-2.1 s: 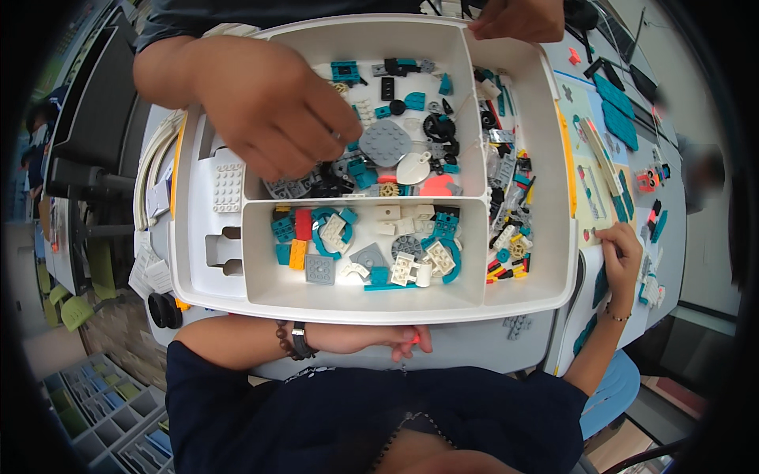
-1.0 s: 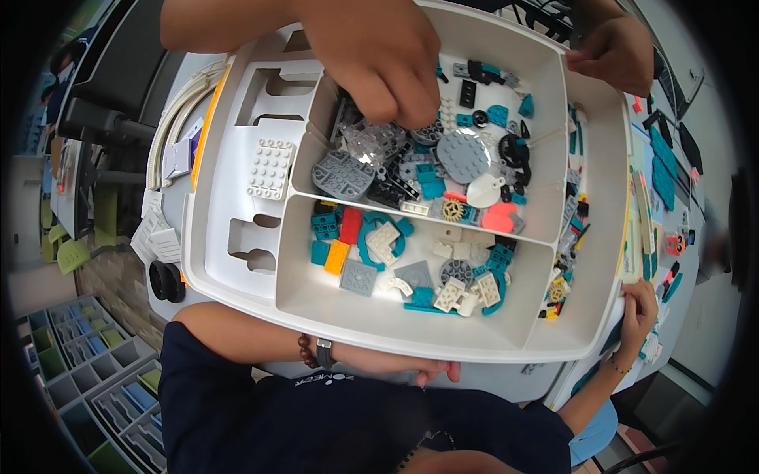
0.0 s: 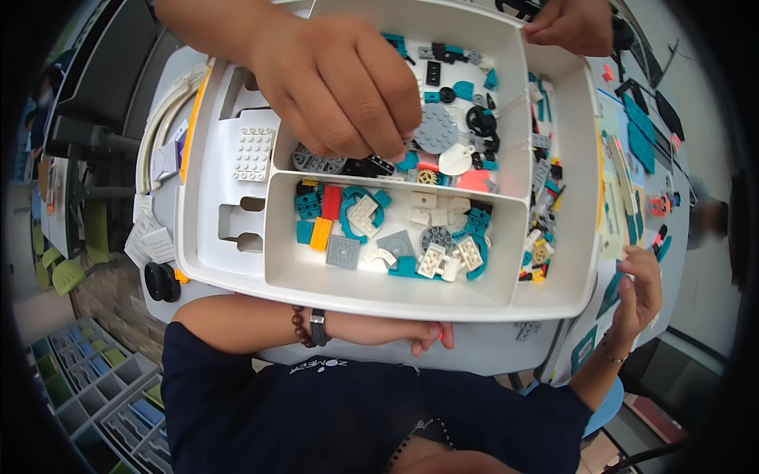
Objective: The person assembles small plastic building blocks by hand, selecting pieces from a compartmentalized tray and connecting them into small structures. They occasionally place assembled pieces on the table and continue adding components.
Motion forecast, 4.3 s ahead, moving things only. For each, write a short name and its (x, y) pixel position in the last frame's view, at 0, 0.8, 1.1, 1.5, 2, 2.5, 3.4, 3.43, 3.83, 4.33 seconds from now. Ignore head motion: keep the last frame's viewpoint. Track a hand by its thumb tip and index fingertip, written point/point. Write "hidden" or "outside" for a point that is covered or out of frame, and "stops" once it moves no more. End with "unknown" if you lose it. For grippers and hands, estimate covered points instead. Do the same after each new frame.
small coral-red block with black insert: hidden (429, 329) (438, 370) (546, 366) (557, 341) (556, 342) (540, 348) (540, 349) (540, 361) (537, 352)
small gray brick: hidden (425, 108) (490, 385) (561, 338) (577, 335) (578, 349) (556, 354) (557, 354) (548, 368) (547, 355)
left hand: (439, 332)/(444, 344) (430, 341)/(444, 327) (429, 379)/(441, 362) (535, 372)/(559, 358) (545, 354)/(569, 322) (555, 354)/(566, 330) (529, 347)/(561, 342) (528, 348)/(561, 345) (527, 355)/(565, 362) (530, 357)/(559, 348)
right hand: (624, 277)/(625, 264) (418, 137)/(416, 115) (500, 395)/(502, 372) (562, 349)/(567, 328) (575, 345)/(586, 320) (583, 358)/(589, 328) (548, 370)/(569, 346) (548, 371)/(569, 347) (540, 379)/(556, 367) (551, 367)/(561, 357)

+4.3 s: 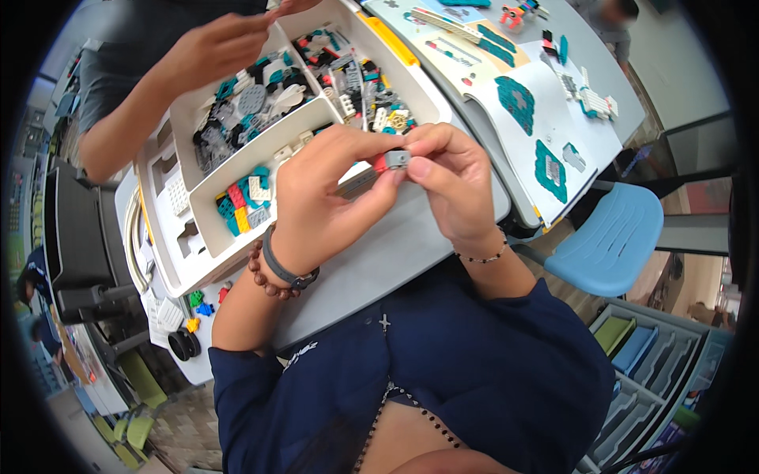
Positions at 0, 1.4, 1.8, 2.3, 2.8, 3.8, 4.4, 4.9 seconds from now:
small coral-red block with black insert: (381, 162) hidden hidden hidden hidden (398, 35) (459, 141) (446, 170)
small gray brick: (397, 159) hidden hidden hidden hidden (384, 37) (445, 134) hidden
left hand: (392, 174)/(396, 144) (366, 121)/(378, 90) (311, 130)/(316, 107) (375, 139)/(379, 131) (365, 150)/(366, 141) (374, 34)/(390, 37) (454, 137)/(447, 153) (465, 191)/(455, 187)
right hand: (413, 164)/(416, 152) (443, 41)/(431, 42) (504, 63)/(493, 59) (523, 145)/(518, 139) (512, 146)/(506, 143) (408, 52)/(400, 35) (464, 160)/(474, 138) (508, 150)/(509, 123)

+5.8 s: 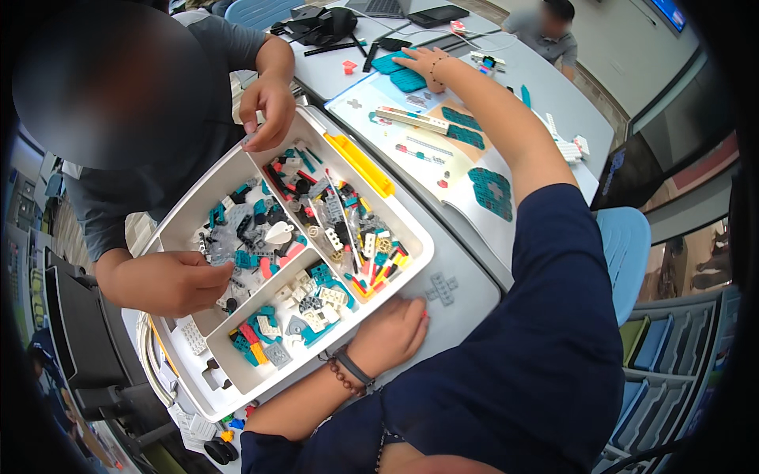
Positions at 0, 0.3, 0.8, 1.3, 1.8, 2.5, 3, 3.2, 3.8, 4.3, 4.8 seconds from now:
large teal rounded plate: (408, 79) (409, 76) (406, 71) (516, 147) (492, 291) (484, 292) (509, 273) (470, 304) (415, 346) (473, 310) (489, 276)
large teal rounded plate: (390, 63) (392, 62) (392, 60) (548, 124) (534, 271) (525, 287) (551, 245) (551, 232) (552, 245) stops
gray cross-shaped plate: (441, 288) (441, 288) (441, 288) (441, 288) hidden hidden hidden hidden (437, 289) (514, 257) (505, 263)
left hand: (425, 320)/(421, 309) (426, 323)/(424, 307) (424, 321)/(423, 307) (433, 323)/(433, 294) (483, 267)/(488, 257) (483, 273)/(483, 258) (505, 257)/(500, 235) (464, 292)/(461, 270) (411, 341)/(408, 316) (463, 294)/(463, 275) (478, 263)/(478, 244)
right hand: (442, 85)/(395, 59) (434, 76)/(396, 60) (422, 69)/(403, 57) (526, 120)/(513, 91) (521, 262)/(495, 240) (506, 275)/(486, 249) (536, 238)/(523, 220) (541, 227)/(535, 208) (452, 300)/(438, 283) (523, 246)/(502, 239) (508, 264)/(502, 250)

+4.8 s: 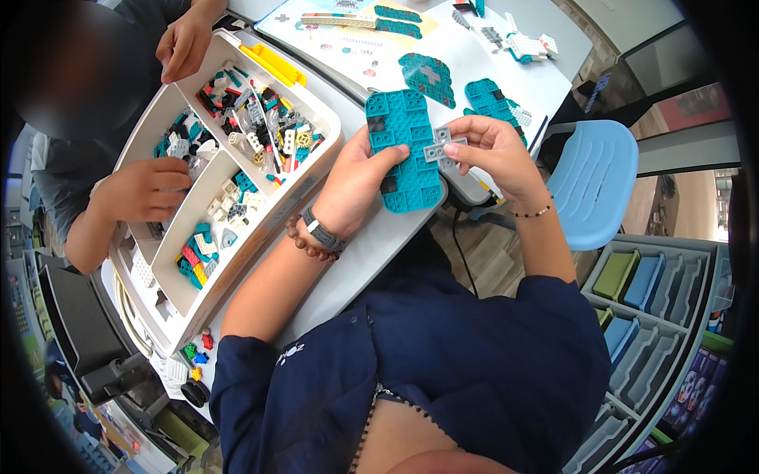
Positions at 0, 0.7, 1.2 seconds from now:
large teal rounded plate: (404, 150) (389, 152) (389, 161)
gray cross-shaped plate: (446, 149) (432, 149) (433, 163)
left hand: (407, 148)/(410, 129) (417, 154)/(406, 128) (418, 164)/(415, 146)
right hand: (448, 148)/(442, 135) (430, 148)/(429, 134) (431, 161)/(430, 149)

